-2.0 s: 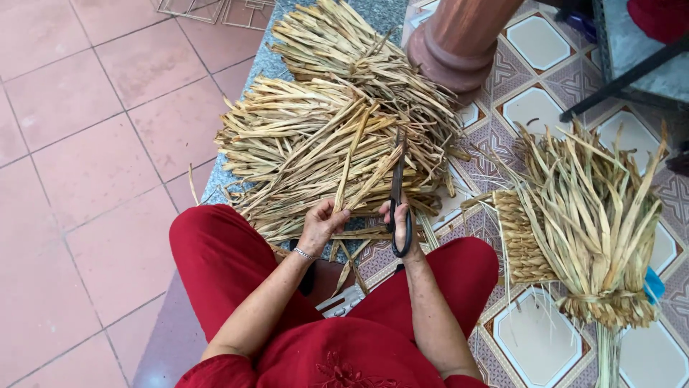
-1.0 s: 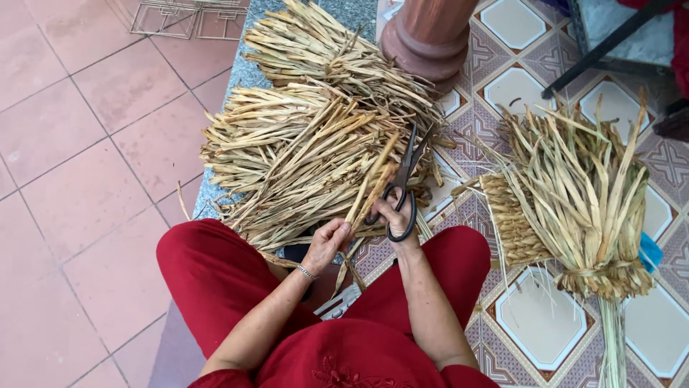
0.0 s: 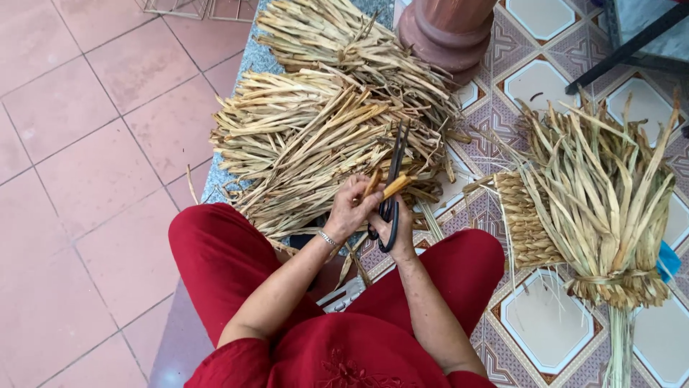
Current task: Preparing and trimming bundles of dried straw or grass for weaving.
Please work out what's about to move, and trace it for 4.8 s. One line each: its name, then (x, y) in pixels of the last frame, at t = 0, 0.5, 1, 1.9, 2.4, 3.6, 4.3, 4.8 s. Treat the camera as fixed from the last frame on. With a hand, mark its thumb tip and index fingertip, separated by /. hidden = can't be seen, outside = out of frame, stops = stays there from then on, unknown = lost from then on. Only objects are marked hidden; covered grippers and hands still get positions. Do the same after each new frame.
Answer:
black metal scissors: (392, 190) (382, 198) (385, 199) (429, 185) (417, 189) (386, 206) (413, 184) (408, 182)
handful of dried straw strips: (371, 199) (355, 189) (356, 189) (342, 172) (343, 169) (350, 197) (357, 193) (354, 191)
left hand: (378, 194)/(380, 187) (360, 171)/(362, 174) (364, 177)/(364, 178) (349, 164)/(345, 166) (352, 172)/(349, 171) (371, 188)/(370, 187) (376, 187)/(376, 188) (368, 184)/(370, 183)
right hand: (367, 211)/(376, 191) (384, 207)/(375, 191) (380, 208)/(381, 190) (431, 190)/(417, 185) (418, 190)/(407, 187) (386, 215)/(381, 202) (379, 195)/(399, 175) (385, 194)/(397, 176)

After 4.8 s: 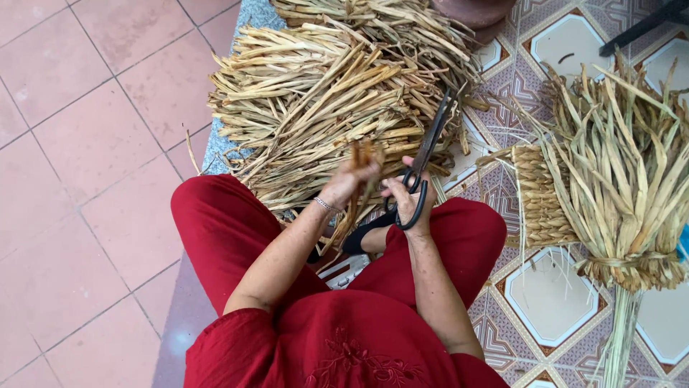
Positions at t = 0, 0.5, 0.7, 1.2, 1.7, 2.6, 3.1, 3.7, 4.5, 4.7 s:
black metal scissors: (419, 167) (465, 185) (461, 182) (413, 185) (393, 184) (429, 181) (424, 185) (443, 192) (411, 151) (418, 149)
handful of dried straw strips: (360, 175) (358, 150) (372, 150) (368, 153) (357, 167) (326, 149) (353, 187) (358, 184) (342, 185) (348, 186)
left hand: (375, 167)/(377, 165) (370, 150)/(366, 146) (383, 168)/(382, 157) (387, 150)/(383, 144) (381, 159)/(379, 161) (341, 147)/(333, 135) (354, 186)/(354, 186) (356, 185)/(357, 182) (360, 188)/(356, 188) (356, 195)/(353, 195)
right hand: (393, 180)/(407, 160) (442, 180)/(456, 174) (438, 180)/(453, 173) (418, 187)/(405, 181) (394, 192)/(385, 183) (434, 182)/(414, 182) (430, 182)/(411, 185) (449, 189)/(425, 188) (381, 161)/(389, 151) (385, 163)/(394, 149)

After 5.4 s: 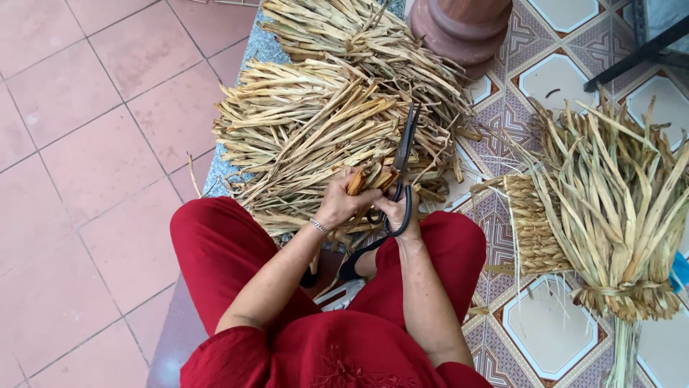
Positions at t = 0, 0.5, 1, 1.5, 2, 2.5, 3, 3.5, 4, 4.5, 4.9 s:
black metal scissors: (401, 172) (392, 179) (364, 195) (374, 193) (366, 201) (370, 199) (434, 187) (415, 183) (435, 179) (392, 188) (389, 188)
handful of dried straw strips: (361, 189) (348, 184) (330, 180) (332, 182) (330, 184) (333, 187) (311, 169) (349, 156) (338, 164) (331, 181) (331, 189)
left hand: (377, 193)/(373, 184) (360, 179)/(359, 174) (345, 169)/(343, 165) (344, 171)/(347, 166) (341, 173)/(342, 167) (348, 178)/(349, 171) (332, 156)/(326, 148) (350, 160)/(347, 152) (354, 162)/(344, 156) (351, 171)/(347, 166) (351, 183)/(348, 178)
right hand: (372, 193)/(382, 172) (369, 198)/(377, 181) (363, 210)/(358, 190) (372, 205)/(363, 197) (373, 214)/(362, 191) (370, 210)/(364, 201) (446, 185)/(416, 182) (421, 180)/(401, 187) (437, 168)/(419, 179) (408, 187)/(384, 186) (396, 191)/(382, 185)

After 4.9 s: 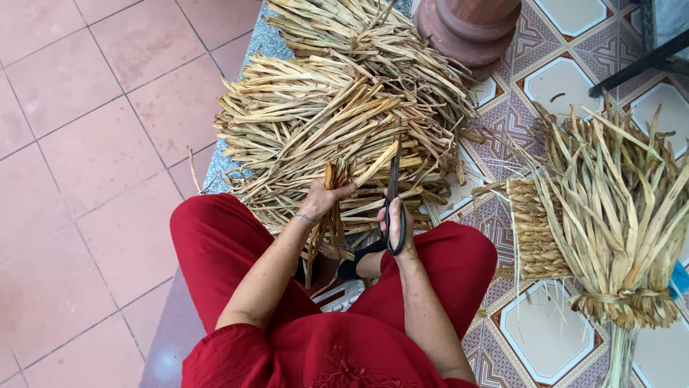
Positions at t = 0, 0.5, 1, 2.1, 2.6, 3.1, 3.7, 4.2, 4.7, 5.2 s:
black metal scissors: (393, 195) (378, 203) (413, 194) (391, 188) (414, 191) (407, 190) (391, 185) (401, 187) (394, 239) (393, 230)
handful of dried straw strips: (334, 194) (343, 184) (328, 163) (353, 175) (339, 159) (356, 149) (345, 175) (342, 171) (314, 147) (304, 143)
left hand: (355, 189)/(351, 184) (363, 174)/(362, 176) (349, 151)/(339, 146) (375, 169)/(375, 164) (358, 149)/(353, 147) (365, 145)/(355, 137) (367, 171)/(363, 166) (360, 169)/(357, 159) (335, 138)/(328, 126) (318, 127)/(313, 119)
right hand: (400, 199)/(385, 191) (372, 207)/(377, 200) (417, 193)/(397, 195) (394, 194)/(384, 188) (421, 189)/(399, 189) (412, 189)/(396, 188) (389, 191)/(381, 193) (399, 191)/(387, 191) (387, 242)/(395, 243) (385, 229)/(394, 233)

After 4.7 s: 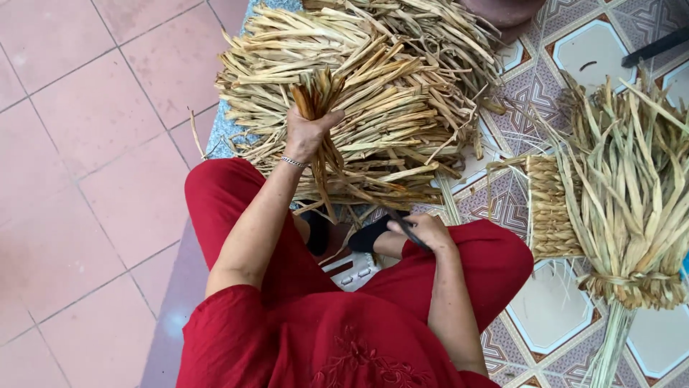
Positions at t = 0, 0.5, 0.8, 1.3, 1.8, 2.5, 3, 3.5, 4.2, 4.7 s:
black metal scissors: (398, 220) (399, 210) (431, 178) (386, 153) (418, 118) (377, 167) (399, 205) (371, 205) (369, 187) (420, 178)
handful of dried straw strips: (319, 121) (307, 116) (294, 113) (291, 125) (345, 144) (337, 144) (293, 120) (285, 115) (342, 145) (341, 150)
left hand: (342, 112)/(335, 98) (323, 99)/(318, 89) (307, 97)/(305, 94) (306, 110)/(300, 102) (364, 152)/(364, 135) (355, 140)/(354, 124) (308, 105)/(303, 91) (309, 104)/(299, 89) (352, 149)/(349, 131) (354, 156)/(353, 143)
right hand: (392, 223)/(400, 224) (390, 210)/(399, 213) (404, 187)/(414, 179) (365, 155)/(378, 136) (383, 137)/(404, 114) (380, 173)/(367, 166) (398, 188)/(388, 201) (360, 197)/(363, 218) (372, 185)/(365, 193) (417, 174)/(404, 172)

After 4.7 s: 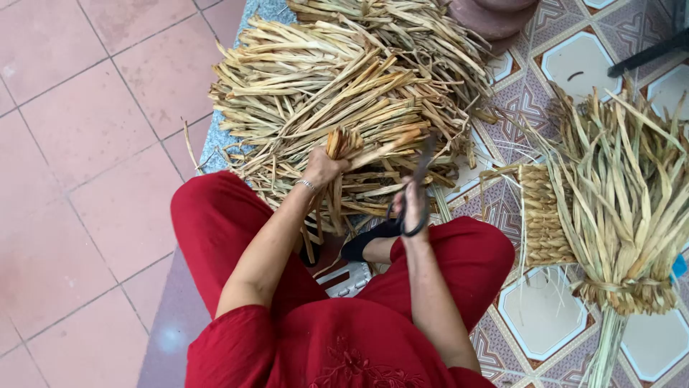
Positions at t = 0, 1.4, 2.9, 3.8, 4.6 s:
black metal scissors: (416, 186) (385, 186) (399, 196) (381, 192) (385, 208)
handful of dried straw strips: (337, 160) (346, 167) (333, 163) (348, 172) (323, 157)
left hand: (350, 165)/(349, 152) (364, 167)/(360, 157) (352, 157)/(347, 149) (364, 173)/(363, 168) (345, 157)/(338, 137)
right hand: (413, 182)/(399, 181) (387, 195)/(378, 180) (399, 189)/(387, 196) (379, 196)/(375, 186) (391, 194)/(376, 211)

